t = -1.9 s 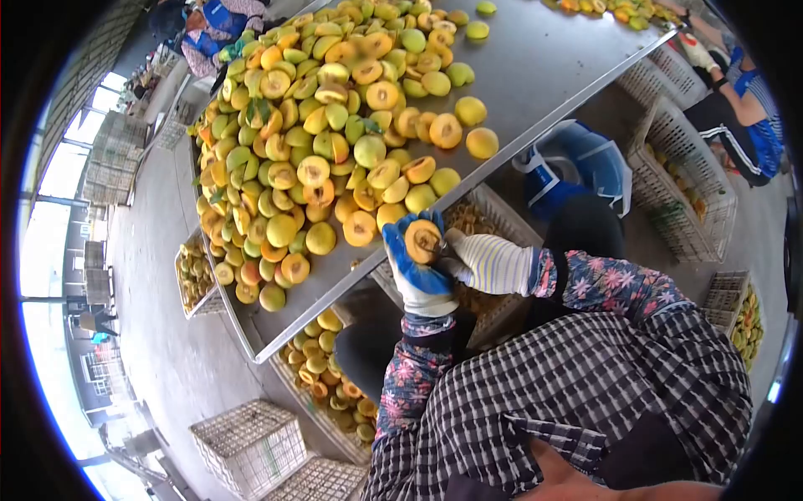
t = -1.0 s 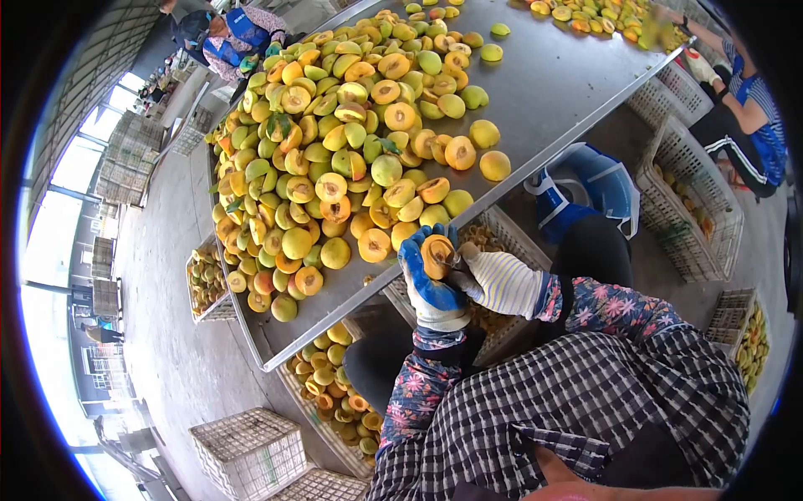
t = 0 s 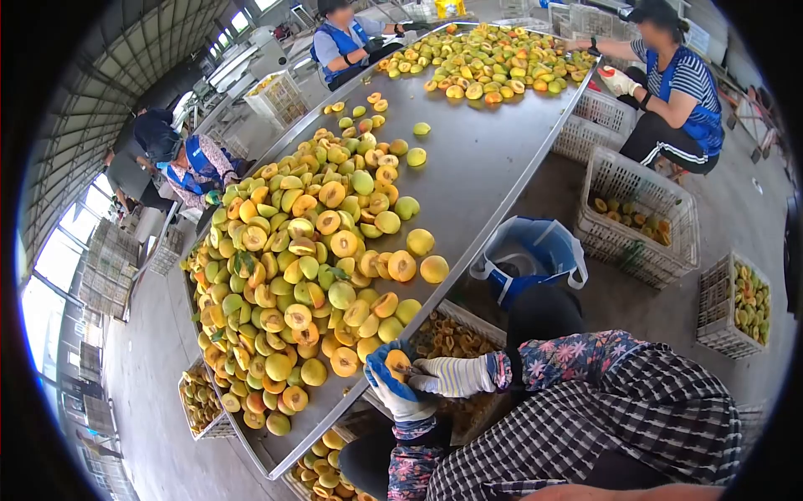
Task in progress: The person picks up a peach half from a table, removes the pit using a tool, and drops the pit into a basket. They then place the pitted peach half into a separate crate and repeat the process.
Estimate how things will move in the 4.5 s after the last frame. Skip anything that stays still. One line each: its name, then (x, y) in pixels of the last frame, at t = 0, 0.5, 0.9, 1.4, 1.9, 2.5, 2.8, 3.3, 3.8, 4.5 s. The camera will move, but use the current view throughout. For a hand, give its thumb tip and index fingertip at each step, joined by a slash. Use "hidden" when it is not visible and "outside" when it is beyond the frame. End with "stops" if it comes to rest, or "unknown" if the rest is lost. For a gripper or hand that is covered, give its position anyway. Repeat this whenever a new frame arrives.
metal pitting tool: (413, 371) (414, 364) (415, 380) (418, 381) (447, 383) (445, 373) (443, 368) (391, 368) (404, 376) (408, 387)
yellow peach half: (398, 364) (399, 359) (408, 373) (354, 403) hidden hidden hidden hidden hidden hidden
yellow peach half: (344, 362) (344, 362) (344, 362) (344, 362) (344, 362) (335, 345) (334, 360) (367, 375) (384, 376) (394, 377)
left hand: (373, 362)/(387, 351) (382, 356)/(380, 339) (381, 345)/(401, 352) (326, 389)/(331, 380) (294, 440)/(289, 435) (356, 352)/(319, 344) (322, 349)/(321, 347) (322, 373)/(347, 349) (346, 370)/(364, 357) (359, 366)/(380, 357)
right hand: (411, 386)/(407, 384) (410, 372)/(417, 385) (418, 377)/(431, 399) (439, 393)/(444, 391) (464, 391)/(457, 376) (467, 382)/(446, 363) (466, 383)/(439, 368) (416, 384)/(409, 367) (423, 393)/(418, 372) (416, 403)/(424, 406)

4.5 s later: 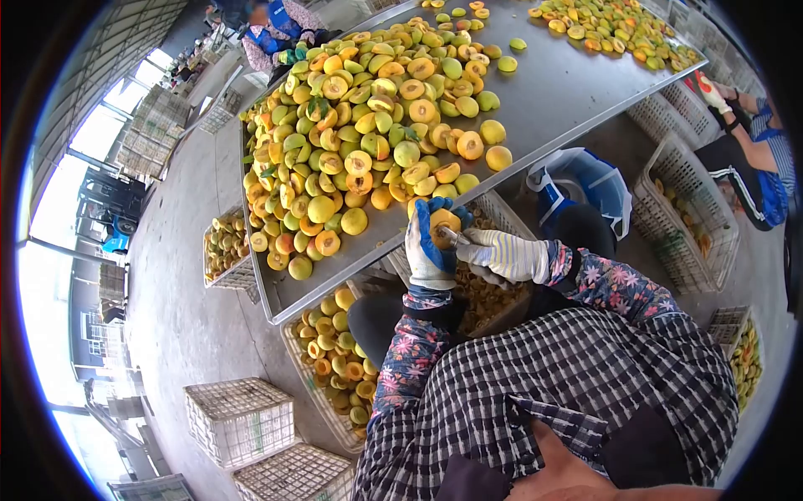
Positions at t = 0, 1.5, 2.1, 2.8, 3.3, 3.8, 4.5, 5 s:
metal pitting tool: (455, 237) (484, 270) (484, 265) (446, 231) (448, 233) (446, 243) (447, 245) (454, 254)
yellow peach half: (354, 222) (354, 222) (358, 220) (427, 226) (429, 225) (430, 233) (440, 234) (449, 238)
left hand: (415, 205)/(436, 204) (325, 263)/(311, 256) (363, 209)/(352, 202) (417, 211)/(423, 192) (382, 217)/(416, 194) (390, 208)/(431, 204) (409, 203)/(438, 209) (427, 210)/(446, 214)
right hand: (459, 253)/(462, 263) (496, 281)/(503, 265) (497, 277)/(502, 260) (452, 248)/(454, 226) (456, 253)/(452, 235) (459, 250)/(463, 247) (454, 253)/(457, 273) (460, 263)/(464, 285)

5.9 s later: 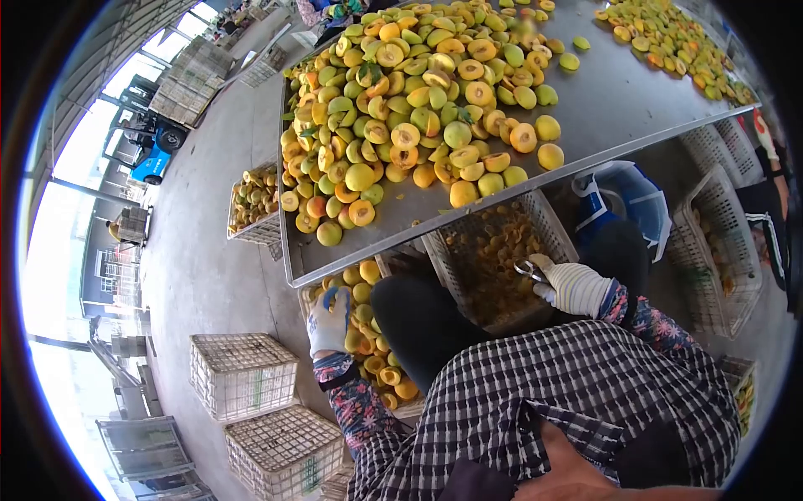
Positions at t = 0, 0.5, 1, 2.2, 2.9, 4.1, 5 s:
metal pitting tool: (529, 271) (522, 270) (524, 271) (505, 218) (510, 210) (513, 227) (510, 235)
orange peach half: (404, 157) (406, 156) (407, 170) (496, 202) (488, 205) (497, 215) (503, 225)
left hand: (340, 291)/(331, 287) (416, 155)/(387, 139) (410, 158)/(407, 162) (464, 180)/(483, 172) (463, 189)/(478, 169) (466, 187)/(491, 186) (479, 189)/(502, 204)
right hand: (539, 288)/(538, 263) (535, 290)/(532, 270) (536, 290)/(531, 268) (520, 235)/(525, 211) (521, 237)/(529, 218) (520, 243)/(531, 229) (514, 244)/(513, 268)

